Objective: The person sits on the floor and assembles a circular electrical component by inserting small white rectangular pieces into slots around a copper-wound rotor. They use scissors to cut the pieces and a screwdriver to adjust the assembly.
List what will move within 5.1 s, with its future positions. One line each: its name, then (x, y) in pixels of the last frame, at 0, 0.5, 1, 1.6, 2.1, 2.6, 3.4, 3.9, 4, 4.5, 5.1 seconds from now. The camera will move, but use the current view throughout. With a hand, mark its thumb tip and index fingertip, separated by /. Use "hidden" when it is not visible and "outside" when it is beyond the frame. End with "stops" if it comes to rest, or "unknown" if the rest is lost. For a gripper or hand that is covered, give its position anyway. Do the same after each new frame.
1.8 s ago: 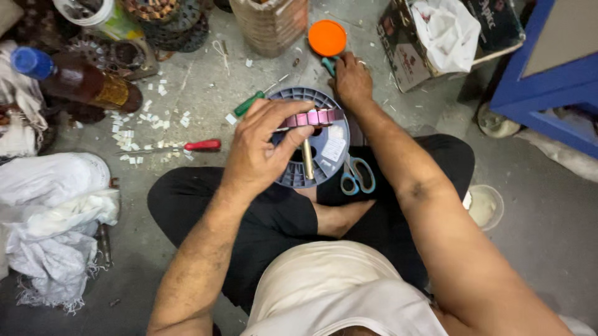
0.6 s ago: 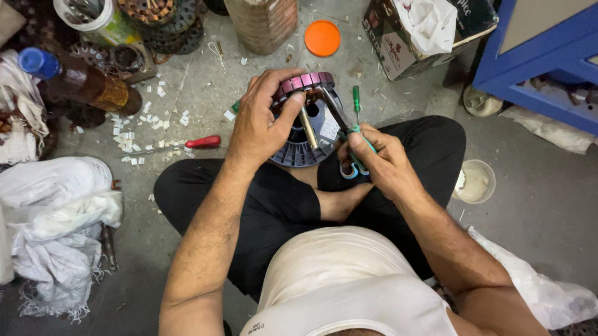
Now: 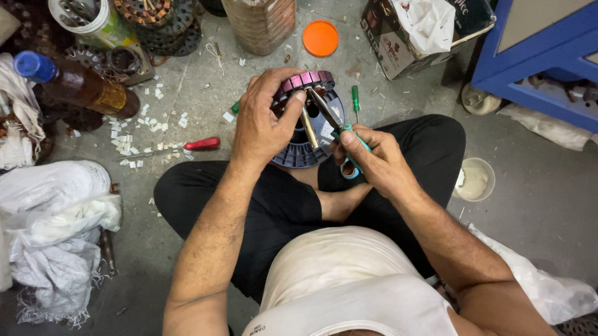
copper-wound rotor with pink rim and shaft: (306, 86) (304, 86) (303, 88) (302, 86) (301, 86) (305, 95) (313, 108) (309, 113) (311, 112) (319, 113) (325, 100)
teal-handled needle-nose pliers: (340, 130) (335, 131) (326, 134) (330, 130) (335, 124) (359, 135) (370, 87) (367, 86) (371, 85) (382, 83) (389, 82)
left hand: (301, 95)/(299, 72) (299, 98)/(299, 75) (299, 99)/(298, 77) (299, 97)/(299, 78) (299, 96)/(298, 76) (306, 107)/(304, 83) (318, 129)/(318, 104) (319, 135)/(307, 103) (333, 138)/(294, 95) (350, 114)/(275, 92) (356, 107)/(311, 60)
right hand: (347, 135)/(334, 149) (341, 135)/(332, 155) (357, 124)/(354, 158) (357, 122)/(357, 156) (336, 137)/(335, 156) (355, 146)/(350, 152) (359, 108)/(372, 96) (347, 99)/(356, 96) (347, 98)/(361, 95) (356, 98)/(364, 93) (366, 81)/(378, 82)

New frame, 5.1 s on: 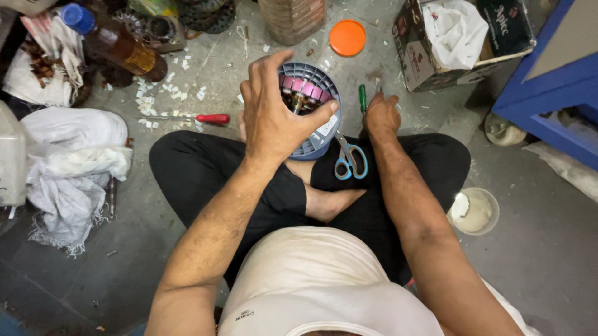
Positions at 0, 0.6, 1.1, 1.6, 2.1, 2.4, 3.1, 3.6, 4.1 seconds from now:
copper-wound rotor with pink rim and shaft: (301, 93) (311, 92) (314, 92) (290, 99) (288, 101) (288, 102) (290, 100) (287, 102) (285, 103)
small green-handled screwdriver: (363, 101) (353, 103) (400, 77) (351, 85) (329, 78) (323, 74) (392, 32) (306, 89) (300, 85)
left hand: (333, 107)/(290, 51) (342, 111)/(304, 57) (342, 113)/(304, 51) (292, 133)/(281, 68) (280, 119)/(277, 72) (273, 120)/(276, 73) (267, 119)/(272, 68) (263, 114)/(268, 67) (265, 112)/(264, 65)
right hand: (374, 94)/(387, 98) (355, 111)/(362, 103) (384, 83)/(398, 70) (325, 103)/(350, 73) (309, 99)/(336, 74) (301, 101)/(324, 71) (337, 46)/(378, 25) (274, 88)/(288, 81) (267, 95)/(277, 82)

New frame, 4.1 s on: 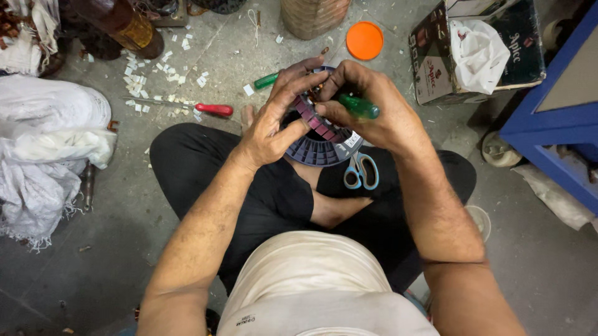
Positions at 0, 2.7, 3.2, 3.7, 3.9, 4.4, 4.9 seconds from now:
right hand: (317, 111)/(330, 99) (368, 131)/(373, 119) (366, 132)/(371, 120) (369, 124)/(371, 114) (370, 122)/(372, 114) (370, 115)/(376, 104) (357, 122)/(367, 104)

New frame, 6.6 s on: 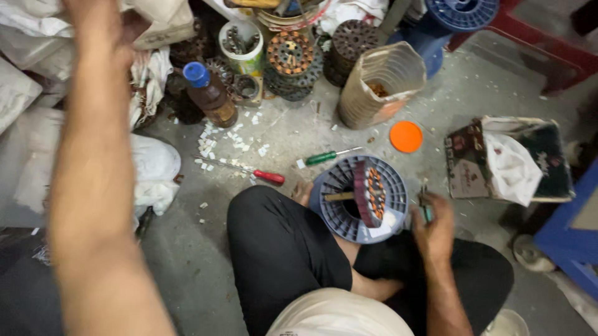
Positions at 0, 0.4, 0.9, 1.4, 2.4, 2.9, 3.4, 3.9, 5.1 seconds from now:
translucent plastic box of white pieces marked 13-BS: (159, 22) (320, 257) (293, 321) (294, 325) outside outside outside outside outside
translucent plastic lid marked 13-BS: hidden (339, 326) outside outside outside outside outside outside outside
left hand: outside (257, 306)/(238, 215) (266, 310)/(288, 286) (301, 272)/(320, 260) (291, 271)/(305, 269) (278, 311)/(294, 292) (283, 318)/(298, 305) (277, 293)/(292, 276) (277, 298)/(288, 280)
right hand: (415, 207)/(424, 197) (425, 293)/(429, 234) (352, 306)/(339, 273) (321, 284)/(330, 270) (289, 263)/(297, 254) (269, 281)/(294, 276) (273, 291)/(294, 288) (271, 271)/(292, 269) (270, 276)/(294, 264)

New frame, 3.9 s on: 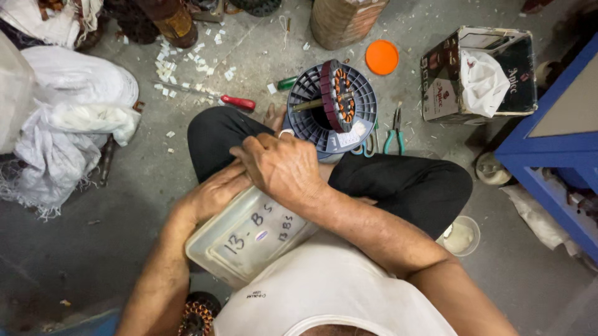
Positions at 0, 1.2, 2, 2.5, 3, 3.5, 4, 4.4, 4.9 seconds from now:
translucent plastic box of white pieces marked 13-BS: (252, 231) (254, 236) (226, 207) (237, 201) (246, 206) (256, 206) (260, 206) (263, 216) (258, 225)
translucent plastic lid marked 13-BS: (252, 233) (254, 244) (229, 213) (247, 205) (256, 209) (262, 210) (264, 210) (267, 221) (261, 228)
left hand: (248, 190)/(262, 175) (249, 197)/(259, 180) (182, 159)/(204, 153) (200, 158)/(209, 158) (233, 147)/(238, 120) (247, 145)/(254, 142) (253, 144)/(258, 136) (257, 166)/(265, 154) (256, 162)/(257, 144)
right hand: (235, 154)/(257, 155) (235, 161)/(259, 151) (267, 170)/(266, 155) (230, 153)/(227, 140) (210, 142)/(219, 126) (224, 126)/(227, 113) (231, 122)/(231, 100) (221, 137)/(236, 122) (211, 154)/(234, 139)

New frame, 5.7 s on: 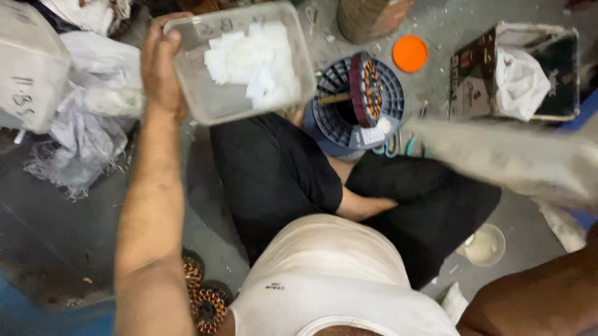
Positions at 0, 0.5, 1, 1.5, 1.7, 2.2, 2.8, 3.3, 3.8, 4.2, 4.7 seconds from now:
translucent plastic box of white pieces marked 13-BS: (241, 63) (264, 44) (263, 50) stops
translucent plastic lid marked 13-BS: (500, 159) (420, 108) stops
small white rectangular insulation piece: hidden hidden hidden (262, 49) (261, 46) (249, 45) (384, 161) (375, 162) (374, 131) (370, 94) (366, 93)
left hand: (175, 40)/(185, 24) (237, 43)/(227, 15) (265, 67)/(266, 55) (267, 48)/(266, 47) (263, 49)/(264, 40) (254, 43)/(246, 26) (375, 164)/(378, 156) (373, 162)/(370, 156) (365, 134)/(360, 128) (372, 122)/(352, 94) (372, 123)/(353, 90)
right hand: (530, 205)/(556, 201) (403, 143)/(405, 134) (398, 142)/(403, 139) (386, 147)/(390, 139) (387, 148)/(390, 139) (389, 148)/(393, 141) (386, 167)/(388, 159) (383, 166)/(385, 165) (382, 142)/(384, 124) (376, 99)/(378, 88) (373, 100)/(372, 87)

